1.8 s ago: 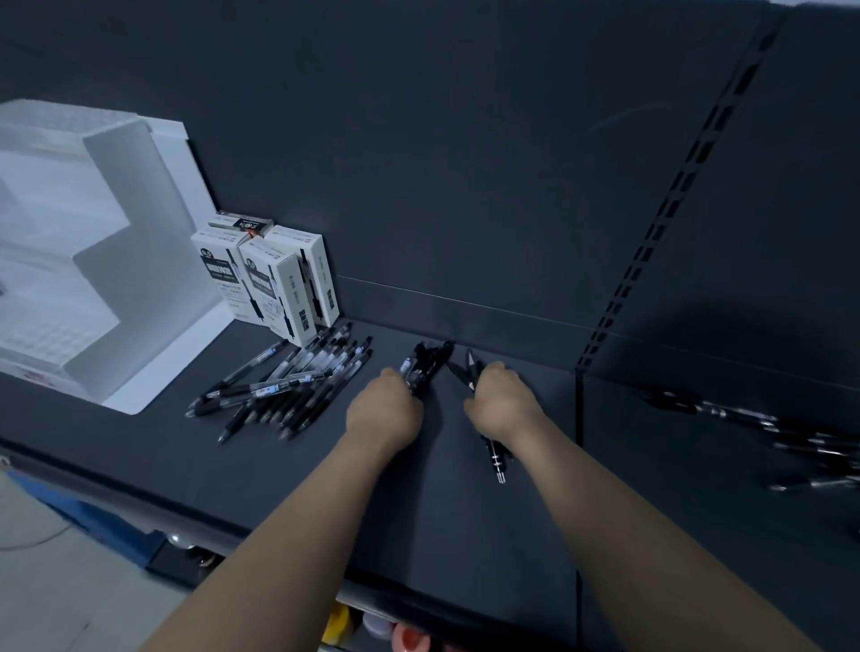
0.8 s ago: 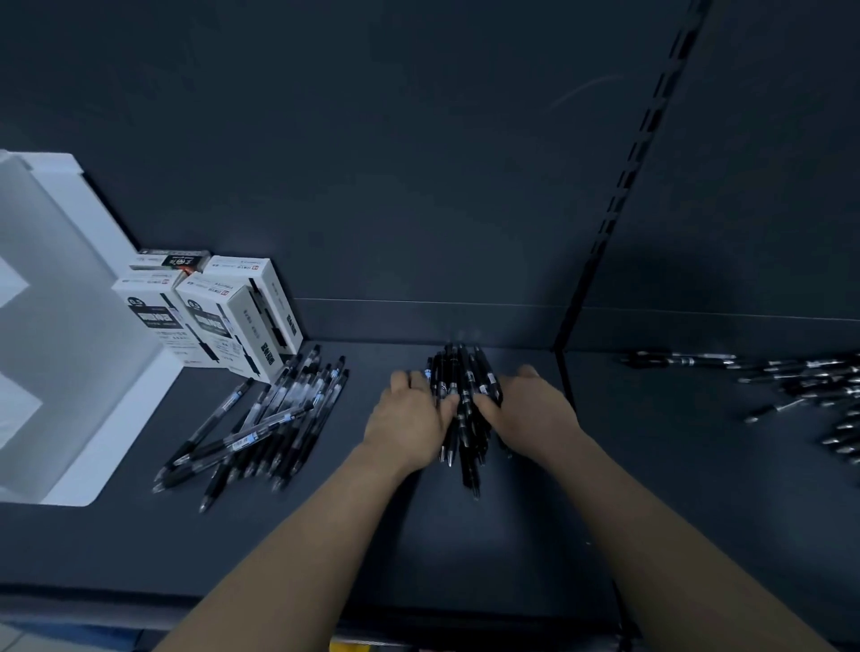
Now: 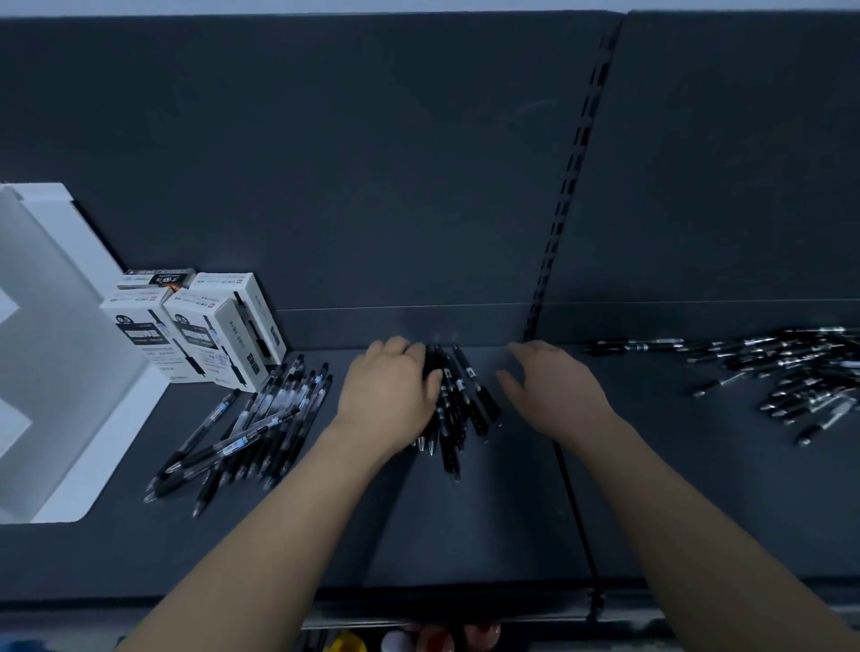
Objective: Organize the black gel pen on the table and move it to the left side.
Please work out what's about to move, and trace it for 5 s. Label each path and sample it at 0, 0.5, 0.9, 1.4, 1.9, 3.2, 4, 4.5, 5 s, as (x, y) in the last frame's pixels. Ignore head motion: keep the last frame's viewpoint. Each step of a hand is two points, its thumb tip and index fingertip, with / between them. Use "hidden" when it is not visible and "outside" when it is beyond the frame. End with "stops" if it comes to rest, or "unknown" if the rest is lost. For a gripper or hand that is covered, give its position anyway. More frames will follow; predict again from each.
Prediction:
bunch of clear-barrel gel pens: hidden hidden hidden hidden (855, 410) outside (801, 348) stops
left hand: (437, 365)/(421, 351) (643, 408)/(612, 379) (799, 420)/(753, 391) (820, 413)/(796, 402) (847, 417)/(819, 405) outside (798, 363)/(796, 378) (797, 375)/(794, 373) (802, 371)/(789, 375)
right hand: (499, 367)/(511, 361) (703, 406)/(707, 373) outside outside outside outside outside outside outside

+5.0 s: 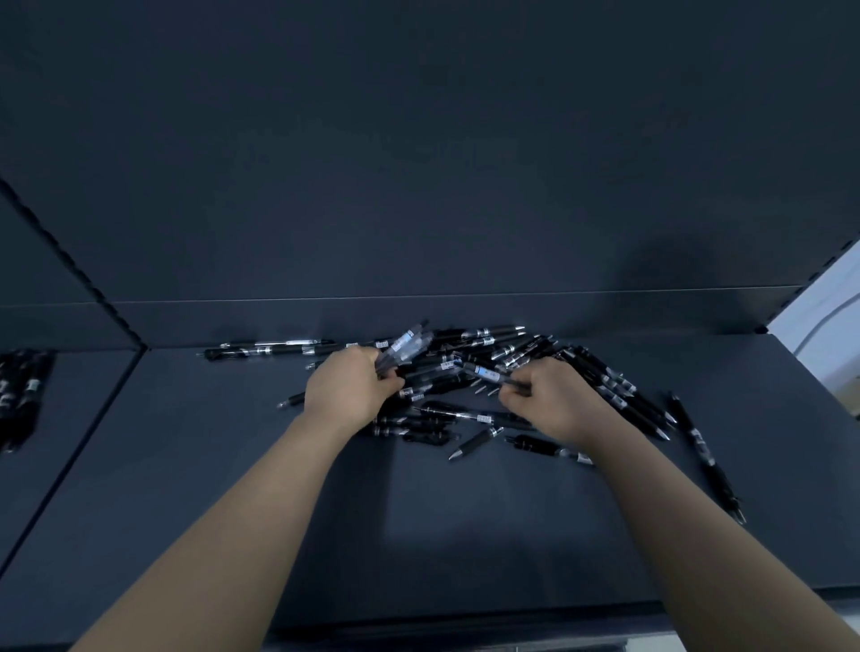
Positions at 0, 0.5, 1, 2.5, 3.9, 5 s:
bunch of clear-barrel gel pens: (399, 352) (413, 365) (370, 360) (187, 344) (52, 404) outside
clear-barrel gel pens with blue labels: (493, 376) (508, 368) (494, 380) (332, 342) (236, 362) outside
left hand: (400, 376)/(386, 381) (414, 401)/(389, 390) (363, 385)/(347, 403) (192, 367)/(190, 375) (61, 426)/(49, 448) outside
right hand: (506, 390)/(522, 411) (522, 381)/(523, 391) (518, 386)/(510, 395) (355, 347)/(344, 344) (270, 373)/(266, 366) outside

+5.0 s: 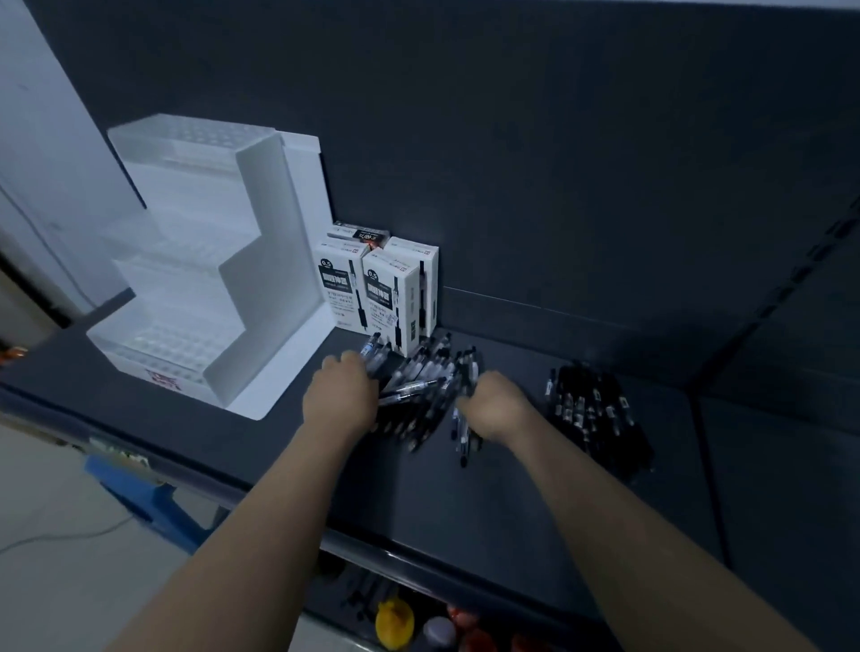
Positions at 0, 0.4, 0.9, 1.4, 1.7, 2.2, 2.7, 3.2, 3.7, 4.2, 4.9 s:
clear-barrel gel pens with blue labels: (466, 410) (448, 401) (453, 409) hidden hidden hidden hidden hidden hidden hidden hidden
left hand: (369, 375)/(352, 370) (379, 366)/(349, 366) (383, 362)/(337, 343) (399, 359)/(375, 352) (452, 366)/(431, 345) (732, 466)/(687, 408) outside outside outside outside outside
right hand: (467, 404)/(478, 413) (450, 385)/(462, 404) (462, 380)/(476, 407) (463, 373)/(473, 391) (497, 377)/(518, 344) (775, 473)/(779, 438) outside outside outside outside outside

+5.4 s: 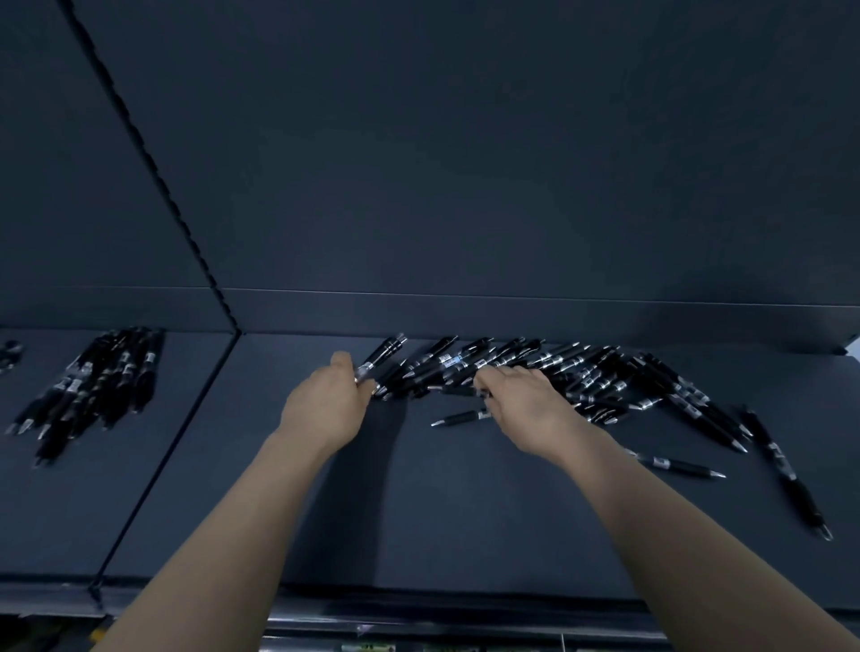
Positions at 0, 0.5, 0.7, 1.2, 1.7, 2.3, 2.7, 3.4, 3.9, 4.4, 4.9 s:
bunch of black gel pens: (372, 366) (366, 367) (361, 344) (351, 342) (387, 335) (373, 347) (267, 376) outside (42, 376) (37, 368) hidden
bunch of black gel pens: (481, 391) (461, 397) (461, 346) (444, 350) (479, 332) (480, 329) (394, 381) (152, 391) (132, 379) (133, 375) (138, 372)
black gel pen: hidden hidden (550, 447) (556, 511) stops
left hand: (369, 375)/(347, 378) (361, 386)/(346, 398) (357, 364)/(342, 382) (363, 366)/(342, 377) (396, 372)/(376, 367) (374, 376)/(363, 385) (274, 409)/(277, 411) (15, 390)/outside (68, 381)/(38, 369) (81, 386)/(48, 353) (60, 387)/(55, 365)
right hand: (493, 395)/(475, 388) (468, 394)/(456, 389) (471, 352)/(464, 348) (451, 363)/(448, 354) (483, 352)/(485, 340) (481, 339)/(489, 350) (378, 386)/(378, 388) (137, 393)/(139, 395) (120, 371)/(129, 372) (128, 379)/(154, 351) (136, 379)/(159, 358)

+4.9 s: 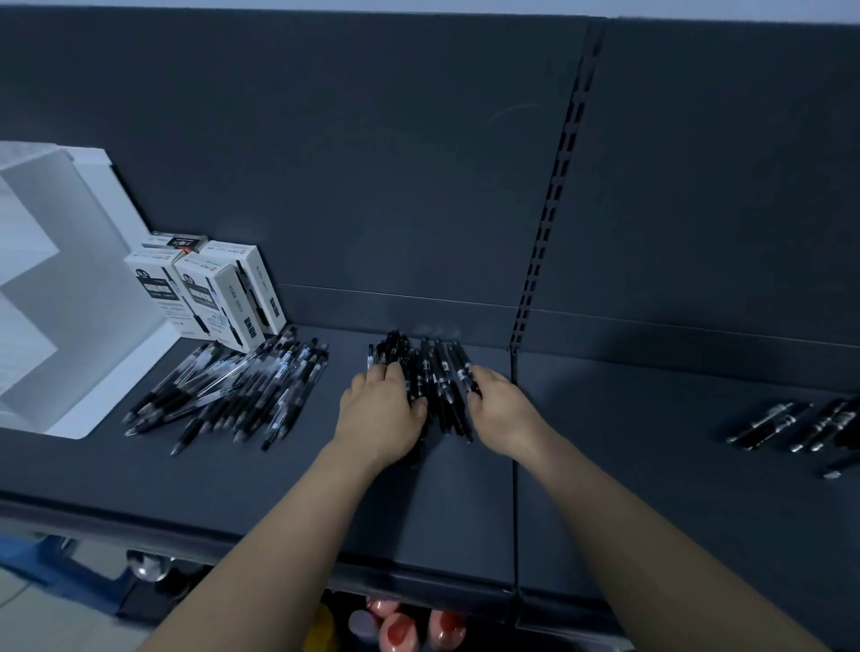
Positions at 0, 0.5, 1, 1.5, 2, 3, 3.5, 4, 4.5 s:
bunch of black gel pens: hidden hidden hidden (794, 422) (800, 409) (759, 382) (845, 417) (852, 403) outside
bunch of black gel pens: hidden hidden hidden hidden outside (834, 385) outside outside outside
left hand: (423, 393)/(399, 370) (543, 412)/(523, 374) (785, 447)/(759, 422) (762, 429)/(761, 429) (825, 441)/(804, 424) (748, 405)/(744, 426) (829, 427)/(827, 457) (841, 414)/(822, 432) outside/(848, 440)
right hand: (471, 391)/(469, 371) (591, 420)/(595, 375) outside/(854, 435) outside outside outside/(853, 390) outside outside outside

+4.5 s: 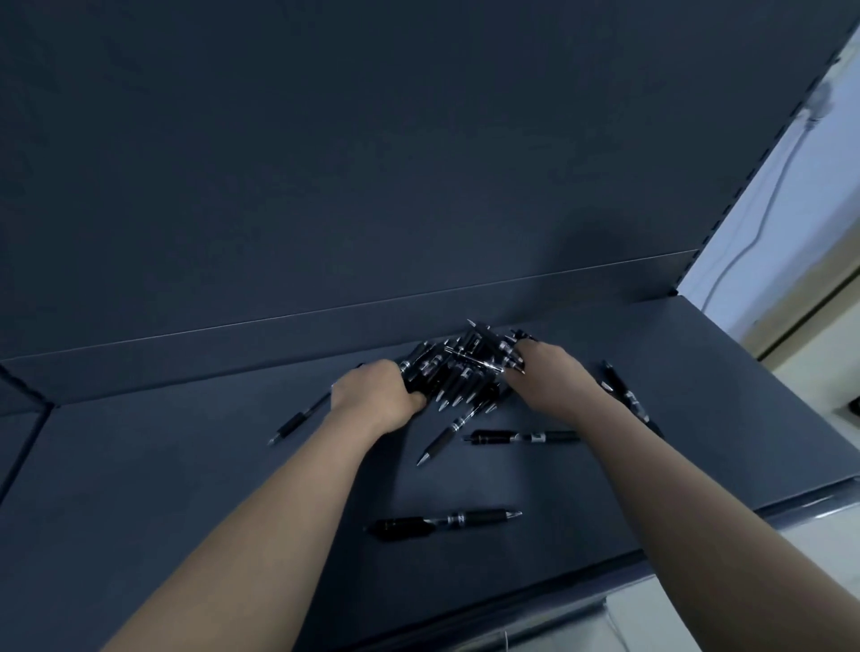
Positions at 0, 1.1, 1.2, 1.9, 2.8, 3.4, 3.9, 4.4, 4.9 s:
bunch of black gel pens: (414, 372) (231, 424) (178, 440) outside outside hidden hidden hidden hidden
bunch of black gel pens: (503, 350) (348, 374) (294, 387) outside outside hidden hidden hidden hidden
clear-barrel gel pen: (309, 411) (309, 411) (309, 411) (309, 411) (309, 411) (309, 411) (309, 411) (330, 395) (410, 407)
left hand: (418, 390)/(394, 395) (235, 468)/(223, 487) (186, 482)/(173, 505) outside outside outside (43, 519)/(69, 463) (295, 428)/(309, 422) (390, 431)/(402, 433)
right hand: (511, 367)/(519, 366) (370, 392)/(381, 397) (316, 404)/(331, 411) outside outside outside (145, 504)/(181, 464) (482, 447)/(473, 417) (602, 434)/(574, 411)

